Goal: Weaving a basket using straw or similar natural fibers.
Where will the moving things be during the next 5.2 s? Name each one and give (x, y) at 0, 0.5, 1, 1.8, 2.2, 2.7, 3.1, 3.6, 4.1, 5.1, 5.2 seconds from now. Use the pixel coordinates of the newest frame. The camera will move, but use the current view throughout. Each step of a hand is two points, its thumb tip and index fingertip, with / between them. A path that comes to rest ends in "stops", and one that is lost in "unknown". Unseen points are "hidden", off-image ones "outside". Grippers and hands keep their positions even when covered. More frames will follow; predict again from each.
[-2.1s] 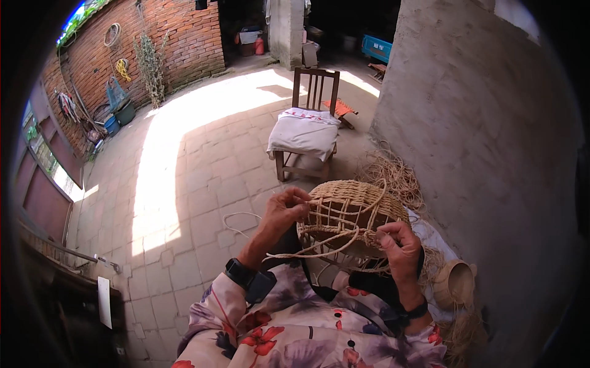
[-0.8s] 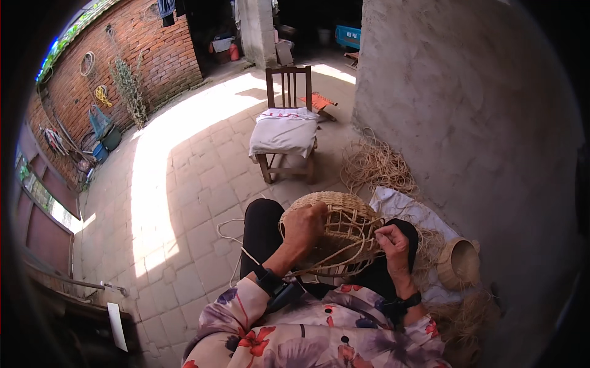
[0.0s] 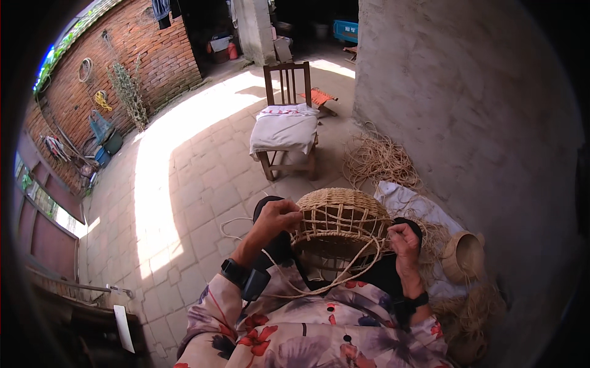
long straw weaving strand: (346, 273) (348, 270) (334, 284) (372, 267) (243, 242) (282, 232) (268, 224) (278, 227) (256, 237) stops
left hand: (299, 214)/(300, 215) (309, 217)/(308, 212) (271, 215)/(272, 209) (279, 228)/(274, 230) (158, 254)/(156, 251) (279, 235)/(279, 234) (257, 226)/(257, 222) (351, 240)/(361, 231) (311, 240)/(308, 221) (306, 244)/(299, 232) (306, 243)/(299, 232)
right hand: (391, 233)/(391, 231) (393, 233)/(393, 232) (397, 231)/(397, 231) (393, 231)/(393, 230) (391, 230)/(388, 228) (380, 236)/(380, 234) (389, 236)/(384, 231) (368, 246)/(370, 232) (356, 241)/(357, 227) (322, 229)/(322, 224) (325, 228)/(323, 222)

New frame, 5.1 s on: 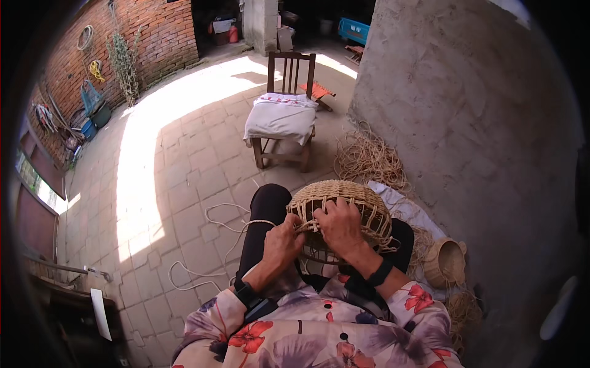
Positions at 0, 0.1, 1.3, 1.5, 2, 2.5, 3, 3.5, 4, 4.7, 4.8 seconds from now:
long straw weaving strand: (254, 222) (255, 222) (270, 210) (275, 209) (278, 207) (279, 192) (277, 186) (282, 185) (284, 189) (312, 181) (309, 180)
left hand: (302, 236)/(296, 223) (302, 235)/(296, 223) (337, 233)/(337, 227) (339, 232)/(342, 224) (336, 232)/(338, 225) (352, 194)/(354, 190) (353, 196)/(358, 188) (339, 226)/(363, 205) (340, 228)/(356, 212) (326, 224)/(331, 214) (328, 221)/(332, 211)
right hand: (321, 222)/(322, 216) (324, 221)/(323, 215) (354, 238)/(357, 221) (353, 236)/(354, 224) (354, 238)/(359, 219) (338, 245)/(346, 221) (339, 245)/(347, 227) (340, 235)/(342, 225) (356, 236)/(354, 225) (338, 227)/(333, 218) (341, 226)/(338, 218)

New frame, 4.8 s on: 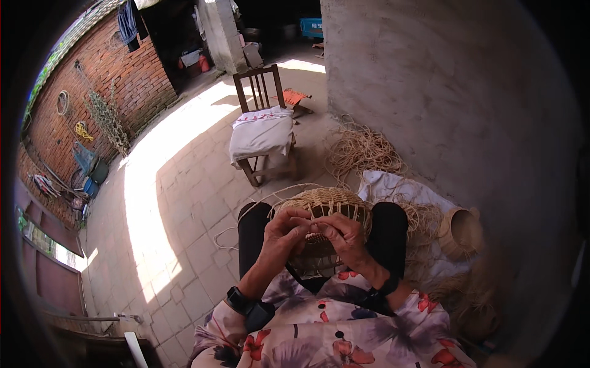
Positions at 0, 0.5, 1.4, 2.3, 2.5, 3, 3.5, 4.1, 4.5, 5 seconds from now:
long straw weaving strand: (278, 191) (277, 191) (309, 192) (372, 221) (371, 217) (380, 232) (239, 238) (241, 258) (244, 252) (259, 259)
left hand: (305, 226)/(307, 215) (310, 230)/(316, 213) (298, 232)/(295, 220) (283, 221)/(278, 219) (285, 227)/(276, 233) (282, 229)/(281, 223) (170, 255)/(168, 260) (158, 289)/(156, 291) (297, 233)/(294, 234) (212, 241)/(210, 236)
right hand: (320, 227)/(316, 221) (326, 222)/(329, 220) (365, 192)/(368, 199) (410, 203)/(404, 207) (413, 203)/(403, 207) (409, 203)/(398, 200) (411, 206)/(401, 204) (404, 205)/(395, 204) (402, 204)/(392, 205) (380, 212)/(376, 210)

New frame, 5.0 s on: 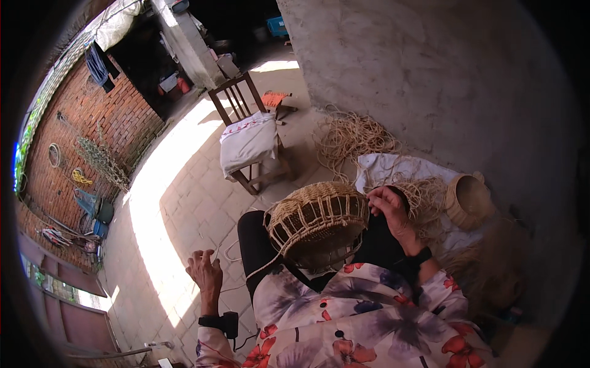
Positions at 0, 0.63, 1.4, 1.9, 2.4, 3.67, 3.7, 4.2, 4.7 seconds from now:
partly woven straw basket: (317, 224) (315, 224) (313, 224) (314, 223) (317, 229) (315, 228) (315, 228) (307, 234) (312, 233)
long straw weaving strand: (261, 268) (260, 268) (249, 276) (248, 278) (246, 269) (325, 216) (326, 216) (301, 214) (309, 226)
left hand: (216, 258)/(213, 253) (321, 227)/(320, 220) (291, 245)/(286, 245) (289, 250)/(285, 243) (299, 243)/(304, 233) (319, 224)/(325, 200) (319, 224)/(326, 199) (289, 225)/(290, 208) (295, 235)/(294, 213)
right hand: (373, 198)/(369, 197) (335, 228)/(330, 215) (343, 226)/(338, 216) (310, 225)/(294, 210) (342, 235)/(333, 201) (333, 218)/(341, 219) (332, 218)/(340, 219) (317, 216)/(315, 205) (319, 225)/(323, 225)

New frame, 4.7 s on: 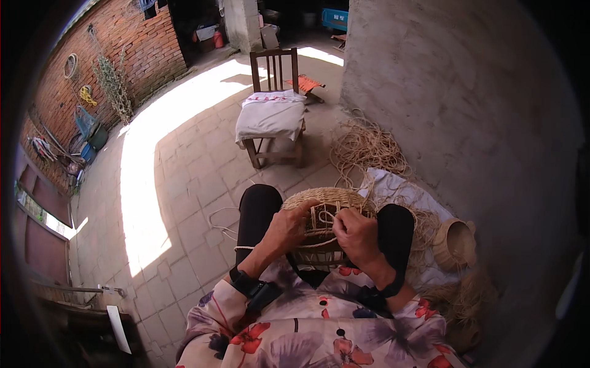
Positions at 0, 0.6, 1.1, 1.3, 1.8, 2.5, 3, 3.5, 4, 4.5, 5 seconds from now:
long straw weaving strand: (325, 218) (319, 256) (323, 250) (326, 248) (327, 266) (317, 284) (259, 216) (367, 258) (238, 234) (248, 234) (253, 232)
left hand: (307, 222)/(314, 200) (333, 219)/(339, 202) (271, 215)/(265, 199) (272, 200)/(272, 189) (277, 213)/(276, 206) (267, 234)/(262, 227) (216, 218)/(214, 220) (306, 228)/(303, 226) (143, 252)/(139, 253) (305, 229)/(311, 211) (307, 233)/(311, 227)
right hand: (336, 219)/(341, 221) (336, 217)/(340, 215) (391, 213)/(389, 211) (392, 214)/(391, 213) (389, 214)/(389, 214) (389, 216)/(388, 214) (390, 218)/(389, 217) (388, 217)/(387, 215) (388, 218)/(389, 216) (347, 233)/(344, 222) (365, 229)/(361, 220)

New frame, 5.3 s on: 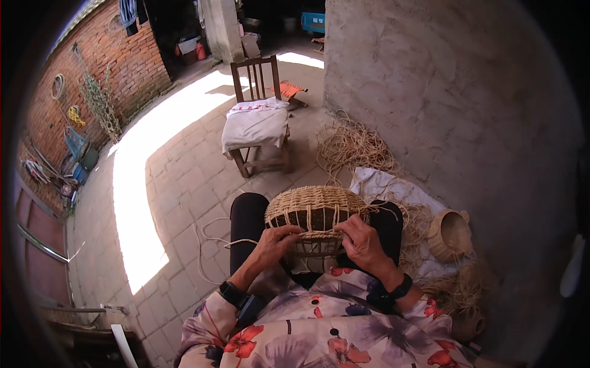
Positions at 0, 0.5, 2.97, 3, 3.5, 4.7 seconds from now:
long straw weaving strand: (242, 241) (235, 251) (310, 262) (310, 262) (298, 256) (318, 212)
left hand: (296, 236)/(299, 233) (309, 230)/(312, 230) (321, 213)/(337, 193) (320, 213)/(336, 193) (282, 192)/(284, 175) (300, 214)/(310, 198)
right hand: (345, 236)/(339, 227) (340, 238)/(339, 226) (339, 216)/(342, 215) (340, 216)/(344, 213) (317, 216)/(310, 214) (327, 211)/(330, 211)

